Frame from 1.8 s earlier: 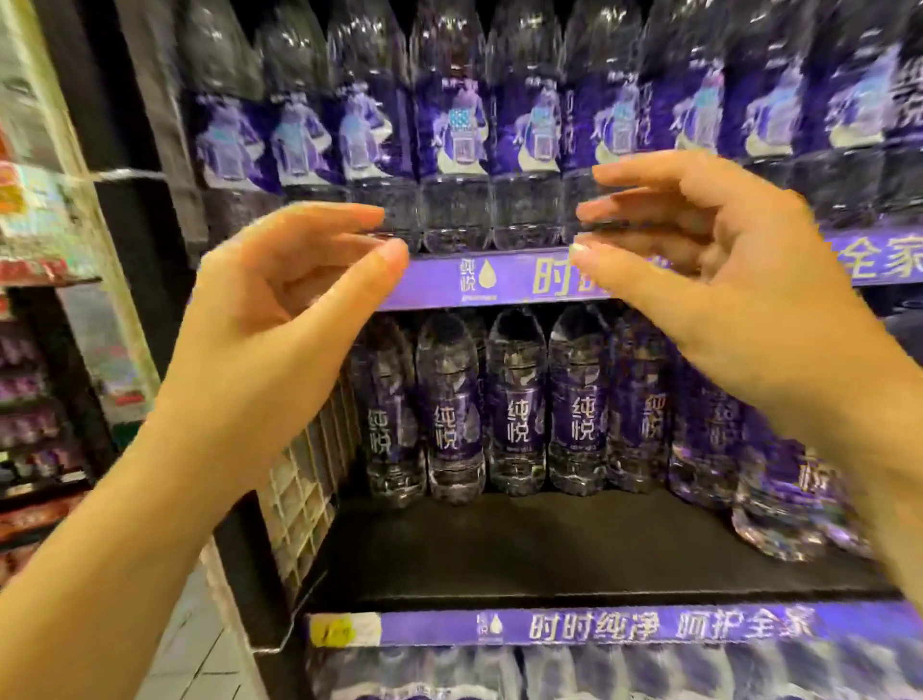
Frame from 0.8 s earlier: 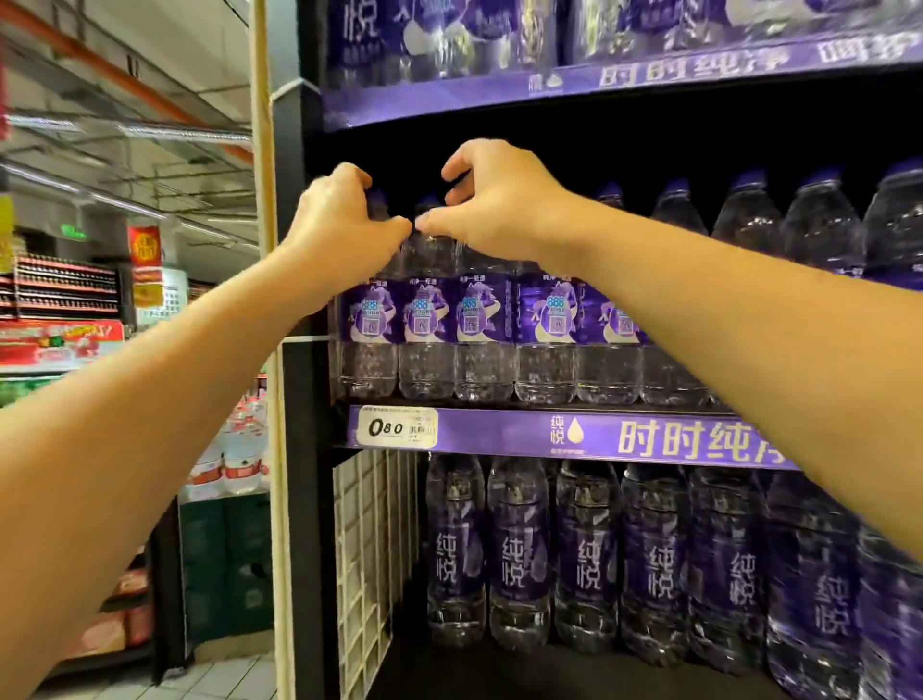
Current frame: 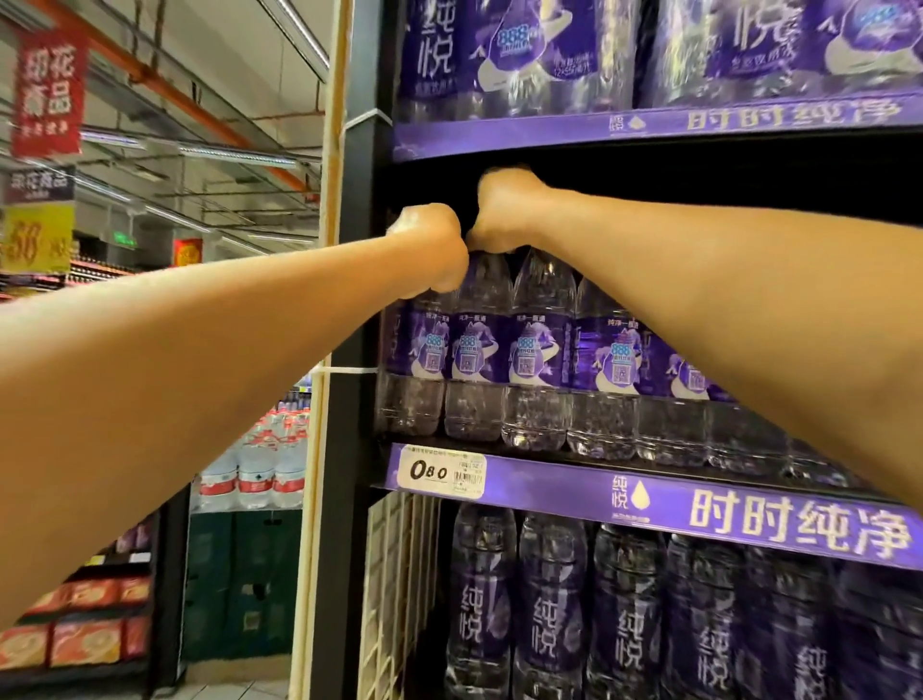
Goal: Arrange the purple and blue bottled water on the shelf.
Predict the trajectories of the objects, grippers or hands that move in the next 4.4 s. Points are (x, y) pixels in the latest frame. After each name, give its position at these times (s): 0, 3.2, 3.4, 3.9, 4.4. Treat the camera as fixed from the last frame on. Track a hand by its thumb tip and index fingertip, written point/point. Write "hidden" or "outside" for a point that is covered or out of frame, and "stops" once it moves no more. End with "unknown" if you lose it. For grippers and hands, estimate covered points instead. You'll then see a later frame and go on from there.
purple-label water bottle: (418, 343) hidden (416, 339) (418, 341) (429, 365)
right hand: (465, 243)/(489, 232) (462, 236)/(479, 225) (465, 235)/(481, 227) (490, 214)/(506, 209) (596, 236)/(627, 218)

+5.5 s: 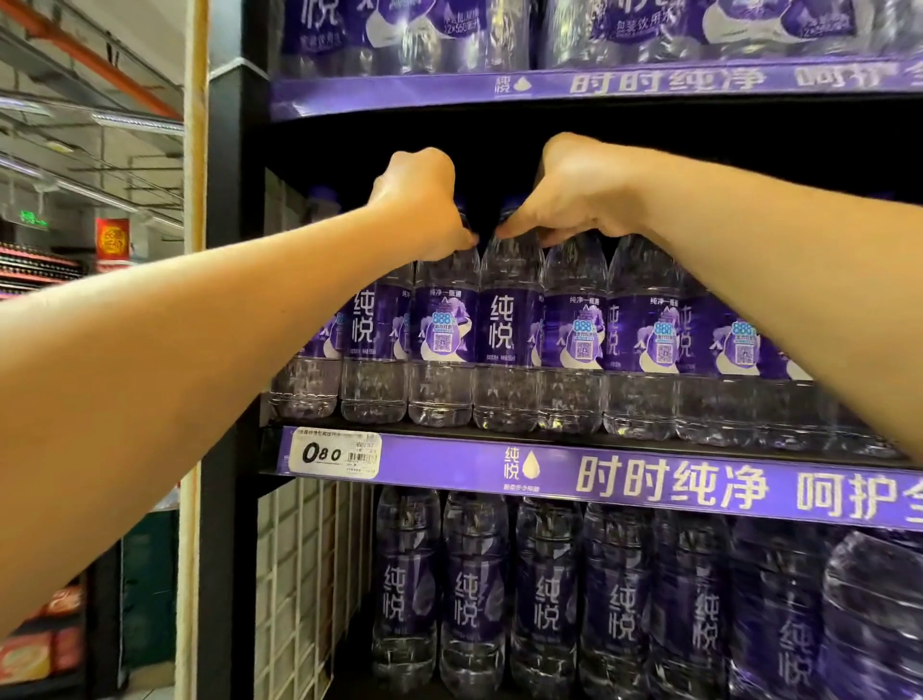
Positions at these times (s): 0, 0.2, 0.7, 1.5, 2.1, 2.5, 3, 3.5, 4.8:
left hand: (482, 237)/(444, 213) (476, 228)/(450, 210) (448, 225)/(442, 211) (483, 234)/(444, 205) (482, 224)/(444, 219) (559, 219)/(521, 223) (589, 212)/(583, 209) (624, 240)/(580, 206) (615, 236)/(582, 208)
right hand: (495, 242)/(490, 200) (481, 235)/(501, 192) (480, 229)/(503, 189) (486, 233)/(511, 199) (501, 223)/(536, 194) (623, 225)/(682, 207) (612, 229)/(653, 197) (636, 243)/(620, 205) (619, 240)/(622, 204)

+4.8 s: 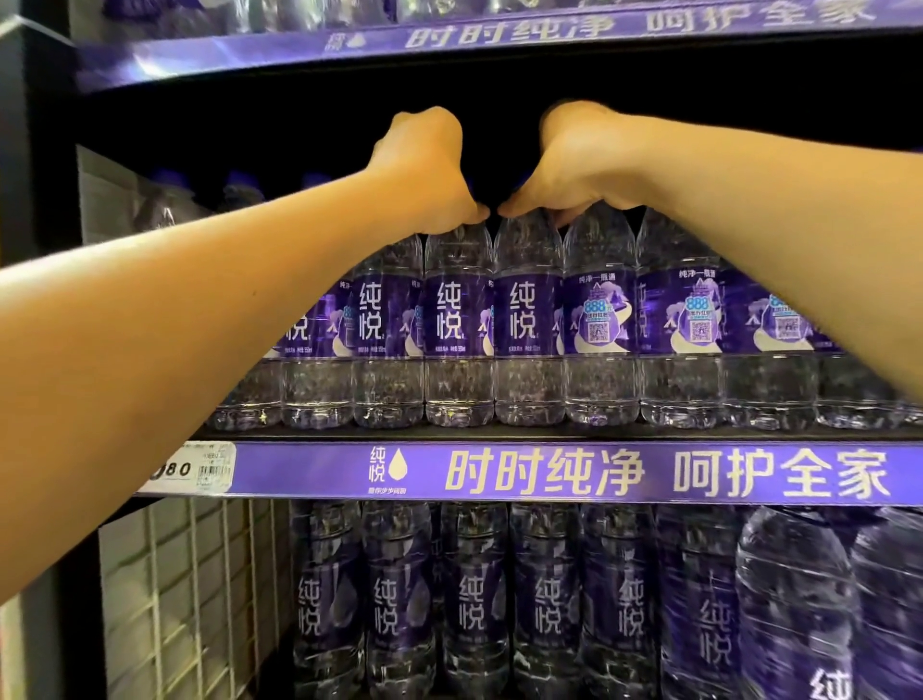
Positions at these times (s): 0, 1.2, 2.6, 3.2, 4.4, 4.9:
purple-label water bottle: (681, 310) (681, 310) (707, 310) (693, 311) (677, 311) (671, 313)
left hand: (494, 210)/(457, 182) (494, 210)/(458, 180) (618, 208)/(597, 190) (631, 211)/(606, 182) (624, 187)/(589, 171) unknown
right hand: (496, 214)/(503, 176) (500, 216)/(501, 177) (648, 206)/(677, 170) (642, 210)/(648, 173) (653, 205)/(637, 165) (646, 204)/(642, 168)

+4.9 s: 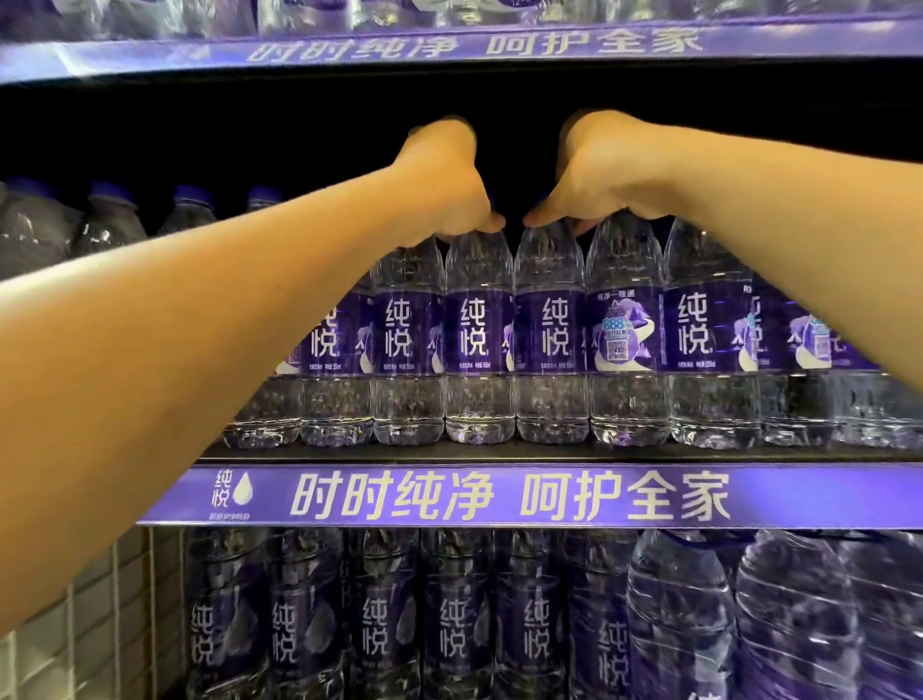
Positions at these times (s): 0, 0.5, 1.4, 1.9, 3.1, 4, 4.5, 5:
purple-label water bottle: (711, 328) (711, 328) (739, 326) (722, 327) (719, 325) (711, 325) stops
right hand: (522, 222)/(526, 186) (552, 195)/(573, 165) (677, 231)/(681, 179) (670, 215)/(665, 165) (682, 206)/(665, 170) (564, 169)/(586, 147) (527, 209)/(533, 202) (532, 203)/(533, 189)

